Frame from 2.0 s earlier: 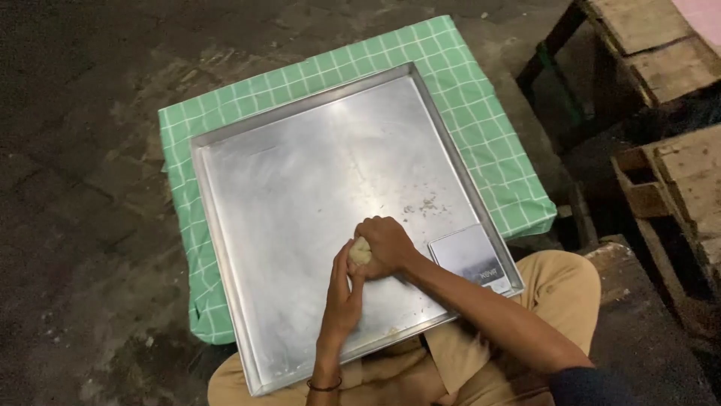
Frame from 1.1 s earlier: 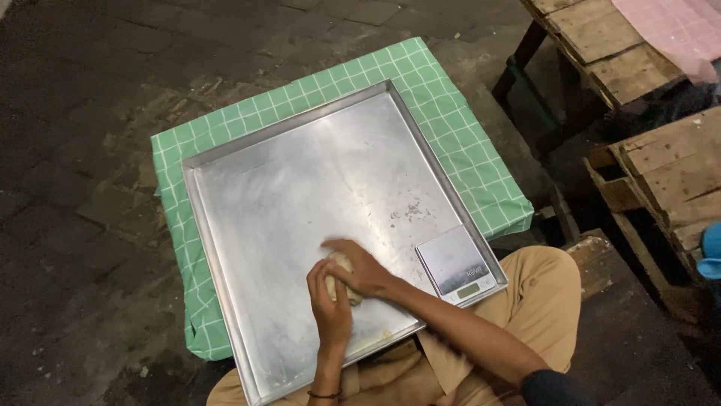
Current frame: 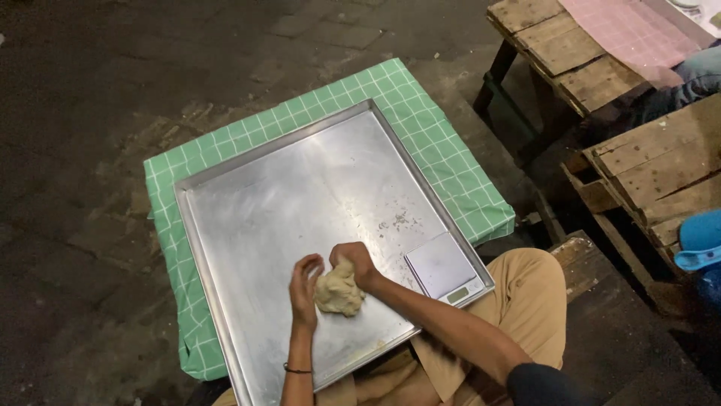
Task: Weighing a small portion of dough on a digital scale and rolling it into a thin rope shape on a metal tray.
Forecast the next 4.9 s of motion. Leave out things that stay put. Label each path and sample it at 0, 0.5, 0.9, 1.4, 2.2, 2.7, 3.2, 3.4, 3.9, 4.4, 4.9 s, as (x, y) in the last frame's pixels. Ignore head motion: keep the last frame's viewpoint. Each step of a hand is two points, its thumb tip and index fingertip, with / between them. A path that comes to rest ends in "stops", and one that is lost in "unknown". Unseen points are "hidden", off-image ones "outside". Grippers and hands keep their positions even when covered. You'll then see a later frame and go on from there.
large lump of dough: (338, 290) (330, 268) (320, 269) (330, 282) (310, 296) (316, 295) (344, 255) (341, 257) (363, 254) (360, 241) (350, 225)
left hand: (295, 269)/(315, 255) (311, 264)/(312, 248) (299, 265)/(310, 259) (307, 263)/(321, 277) (273, 275)/(291, 255) (253, 292)/(283, 258) (251, 285)/(284, 255) (253, 283)/(285, 256) (255, 282)/(287, 256) (258, 279)/(289, 256) (265, 273)/(293, 254)
right hand: (337, 251)/(336, 268) (338, 249)/(330, 236) (310, 263)/(321, 266) (316, 273)/(327, 274) (297, 317)/(306, 284) (284, 301)/(306, 294) (336, 229)/(337, 236) (346, 237)/(346, 242) (336, 292)/(336, 260) (322, 272)/(342, 264) (353, 190)/(358, 216)

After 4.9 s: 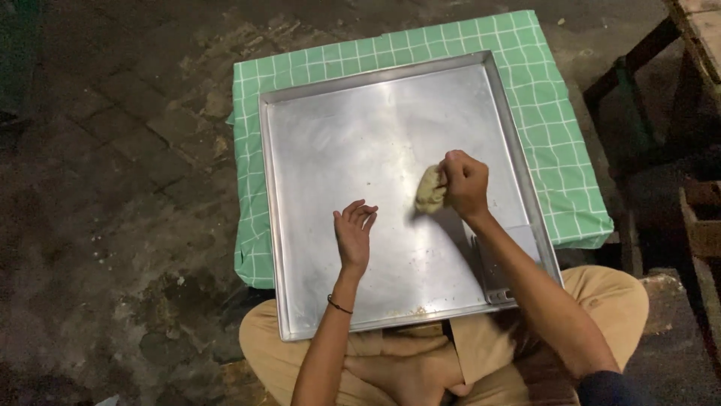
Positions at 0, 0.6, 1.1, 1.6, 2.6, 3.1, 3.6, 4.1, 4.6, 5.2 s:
large lump of dough: (434, 188) (402, 235) (402, 232) (385, 218) (398, 228) (377, 245) (387, 245) stops
silver digital scale: (507, 262) (507, 262) (507, 262) (507, 262) (507, 262) (507, 262) (488, 230) (474, 180) stops
left hand: (332, 211)/(362, 200) (343, 210)/(370, 203) (352, 212)/(376, 205) (370, 220)/(371, 202) (393, 208)/(394, 223) (415, 252)/(408, 236) (413, 248)/(395, 225) (409, 238)/(389, 229) (410, 234)/(392, 235) (402, 222)/(391, 233)
right hand: (449, 152)/(445, 182) (387, 238)/(391, 219) (388, 219)/(401, 212) (387, 226)/(404, 217) (401, 206)/(394, 213) (469, 256)/(483, 223) (456, 229)/(473, 196) (496, 210)/(500, 192) (470, 241)/(473, 216) (414, 249)/(415, 226)

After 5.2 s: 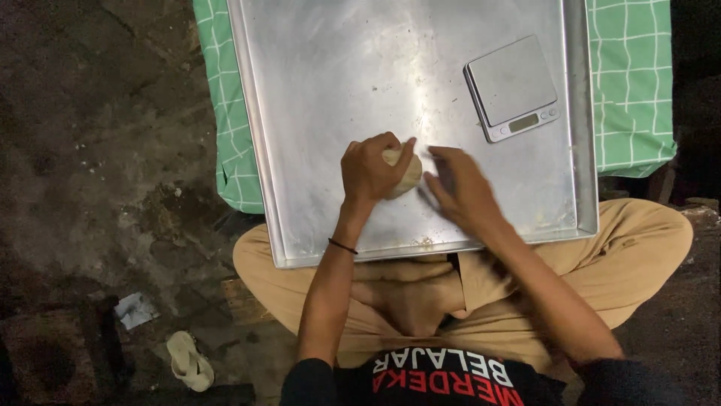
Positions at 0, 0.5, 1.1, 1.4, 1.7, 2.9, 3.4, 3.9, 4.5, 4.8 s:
large lump of dough: (398, 171) (365, 155) (396, 159) (394, 168) (396, 183) (420, 187) (405, 176) (393, 166) (401, 169) (380, 174)
left hand: (415, 144)/(399, 156) (333, 123)/(355, 133) (369, 136)/(373, 137) (406, 142)/(398, 144) (398, 181)/(380, 166) (418, 176)/(412, 174) (418, 177)/(396, 158) (404, 154)/(390, 149) (401, 147)/(392, 161) (398, 147)/(376, 147)
right hand: (426, 177)/(430, 148) (349, 139)/(368, 127) (431, 128)/(417, 145) (409, 153)/(406, 126) (403, 160)/(395, 141) (413, 147)/(425, 163) (427, 139)/(407, 145) (412, 144)/(400, 150) (415, 131)/(407, 145) (416, 159)/(414, 149)

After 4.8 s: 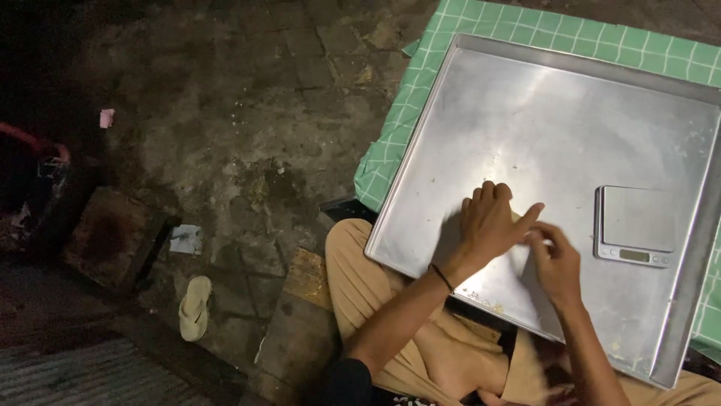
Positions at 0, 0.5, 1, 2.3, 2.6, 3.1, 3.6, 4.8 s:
large lump of dough: (504, 224) (483, 231) (471, 229) stops
small piece of dough: hidden hidden (516, 268) (628, 232) (628, 232) (621, 236) (621, 230) (529, 250)
left hand: (537, 210)/(509, 204) (515, 211)/(500, 200) (507, 211)/(497, 193) (504, 204)/(491, 195) (499, 201)/(488, 192) (495, 202)/(488, 194) (489, 192)/(489, 191) (478, 190)/(483, 192)
right hand: (531, 233)/(531, 225) (491, 249)/(505, 242) (521, 272)/(523, 264) (487, 232)/(495, 226) (506, 245)/(511, 241) (623, 243)/(623, 239) (624, 229)/(638, 229) (530, 261)/(536, 249)

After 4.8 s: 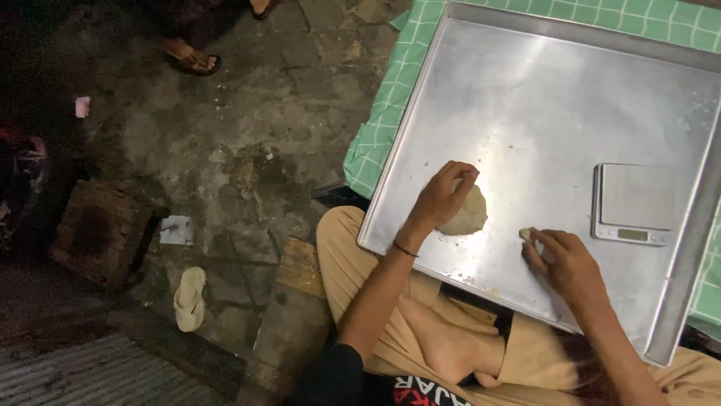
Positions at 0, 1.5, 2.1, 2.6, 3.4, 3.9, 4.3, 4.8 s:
small piece of dough: (526, 235) (492, 239) (531, 249) (516, 250) (513, 263) (516, 264) (518, 259) (506, 246)
left hand: (473, 174)/(479, 176) (479, 174)/(481, 174) (520, 243)/(533, 239) (518, 246)/(517, 242) (513, 261)/(506, 249) (514, 252)/(519, 251) (525, 266)/(530, 248) (508, 242)/(509, 243)
right hand: (527, 245)/(533, 232) (489, 238)/(492, 231) (528, 249)/(542, 235) (513, 261)/(520, 246) (516, 267)/(513, 263) (509, 268)/(512, 261) (519, 263)/(520, 259) (499, 259)/(508, 243)

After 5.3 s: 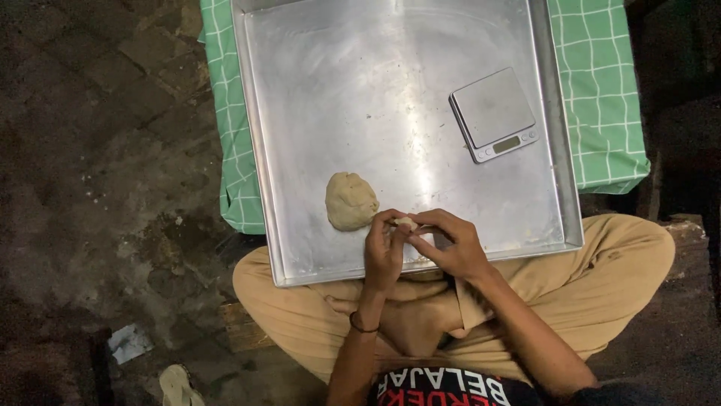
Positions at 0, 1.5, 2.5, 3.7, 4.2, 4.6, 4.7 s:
small piece of dough: (404, 223) (385, 223) (365, 219) hidden hidden hidden hidden
left hand: (404, 222)/(403, 215) (380, 223)/(386, 213) (352, 222)/(362, 206) (367, 247)/(376, 200) (444, 224)/(396, 192) (422, 278)/(456, 224) outside/(383, 274)
right hand: (407, 236)/(408, 217) (399, 239)/(390, 220) (373, 207)/(375, 202) (401, 265)/(386, 206) (411, 297)/(412, 250) (493, 363)/(470, 200) (480, 339)/(476, 210)

